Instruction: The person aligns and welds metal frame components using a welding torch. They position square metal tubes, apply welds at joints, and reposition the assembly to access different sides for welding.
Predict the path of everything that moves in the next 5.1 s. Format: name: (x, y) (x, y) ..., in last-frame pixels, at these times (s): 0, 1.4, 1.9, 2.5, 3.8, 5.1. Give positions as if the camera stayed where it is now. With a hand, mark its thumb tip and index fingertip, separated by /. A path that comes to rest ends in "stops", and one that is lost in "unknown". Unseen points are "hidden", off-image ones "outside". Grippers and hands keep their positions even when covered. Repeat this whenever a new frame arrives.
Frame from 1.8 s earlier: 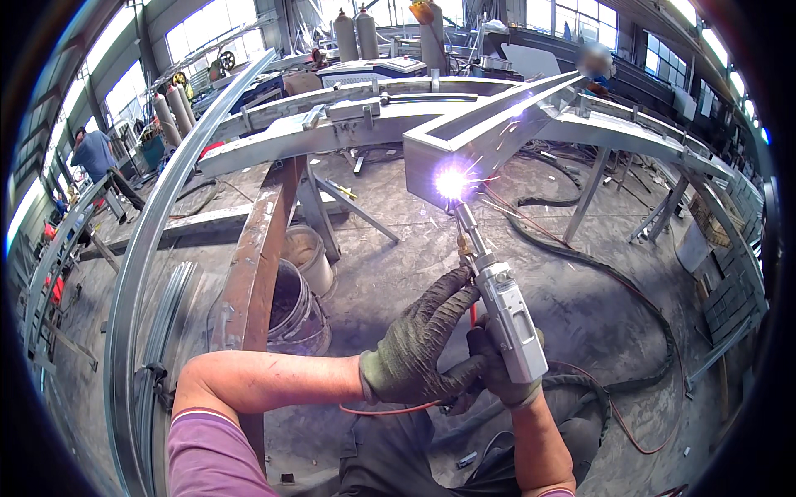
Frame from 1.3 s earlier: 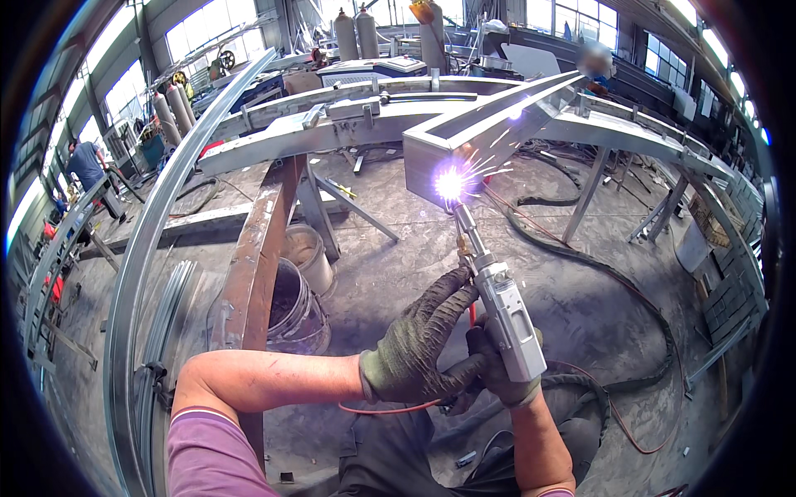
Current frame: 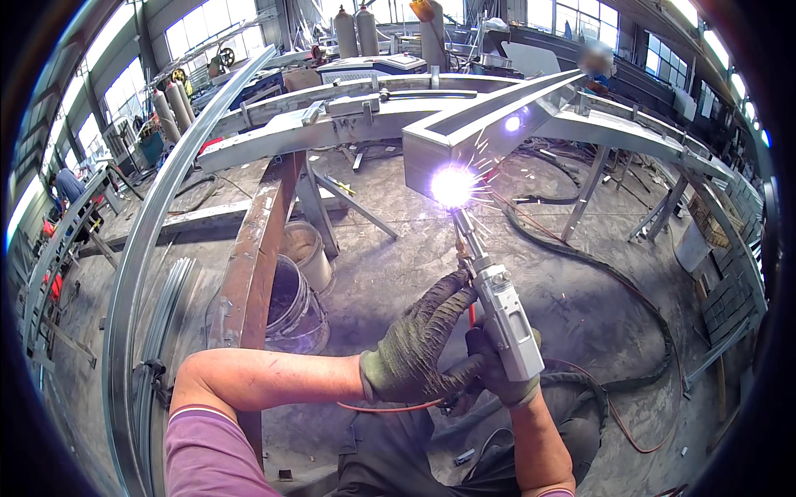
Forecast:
left hand: (476, 361)/(479, 280) (475, 366)/(477, 287) (477, 369)/(480, 294) (476, 360)/(469, 289) (463, 346)/(469, 266) (472, 344)/(476, 262)
right hand: (469, 334)/(472, 332) (464, 354)/(468, 343) (467, 353)/(470, 347) (455, 353)/(466, 339) (477, 326)/(484, 320) (481, 326)/(486, 323)

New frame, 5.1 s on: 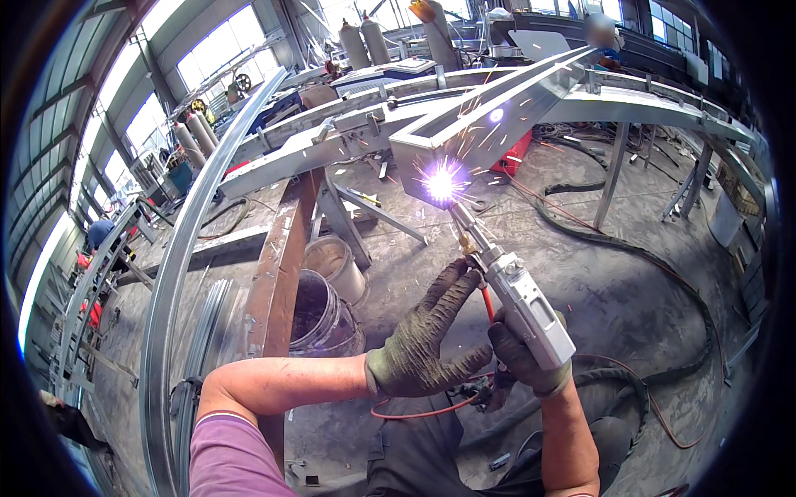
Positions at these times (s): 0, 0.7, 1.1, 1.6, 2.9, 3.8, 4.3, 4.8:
silver handheld welding torch with hose: (520, 302) (522, 307) (523, 308) (547, 318) (569, 250) hidden hidden hidden
long narrow curved metal tube frame: (505, 107) (505, 107) (505, 107) (505, 107) (505, 107) (505, 107) (505, 107) (561, 51)
left hand: (484, 351)/(480, 266) (485, 359)/(481, 273) (487, 360)/(485, 277) (478, 379)/(490, 340) (287, 280)/(259, 250) (334, 306)/(308, 283) outside (509, 182)/(475, 169)
right hand: (494, 331)/(499, 328) (495, 338)/(499, 334) (497, 338)/(502, 336) (515, 345)/(519, 332) (548, 263)/(548, 263) (627, 205)/(625, 207) unknown

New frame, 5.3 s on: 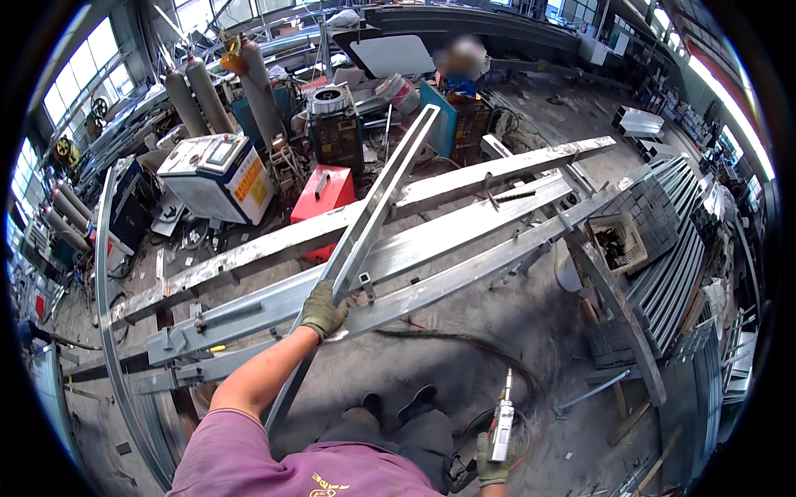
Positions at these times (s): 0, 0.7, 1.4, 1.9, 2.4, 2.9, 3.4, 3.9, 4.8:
silver handheld welding torch with hose: (502, 425) (522, 373) (508, 327) (523, 316) (564, 347) (562, 373) (552, 365) (555, 364) (580, 345)
long narrow curved metal tube frame: (345, 263) (366, 231) (360, 234) (407, 250) (418, 262) (422, 266) (419, 266) (424, 274) (483, 267)
left hand: (346, 303)/(331, 282) (366, 262)/(334, 234) (352, 274)/(333, 260) (385, 306)/(361, 292) (399, 309)/(386, 283) (377, 297)/(379, 272) (361, 277)/(371, 255) (353, 271)/(368, 255) (468, 300)/(474, 263)
right hand: (481, 437)/(493, 432) (506, 381)/(515, 381) (494, 338)/(504, 339) (510, 324)/(519, 326) (542, 350)/(544, 355) (543, 373)/(547, 374) (532, 362)/(538, 365) (535, 362)/(545, 364) (564, 345)/(569, 347)

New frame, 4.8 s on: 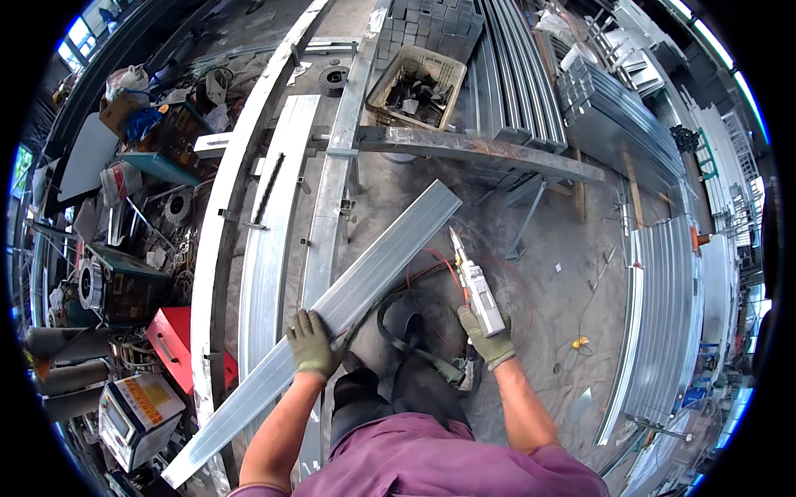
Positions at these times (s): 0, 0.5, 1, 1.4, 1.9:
silver handheld welding torch with hose: (478, 292) (522, 260) (521, 254) (512, 268) (498, 278)
long narrow curved metal tube frame: (311, 335) (308, 309) (313, 311) (348, 284) (356, 278)
left hand: (338, 347)/(304, 314) (295, 319)/(291, 305) (334, 305)/(314, 279) (418, 259)/(413, 220) (426, 246)/(423, 233)
right hand: (462, 313)/(468, 305) (504, 279)/(506, 272) (500, 271)/(500, 268) (489, 281)/(490, 280) (477, 286)/(478, 288)

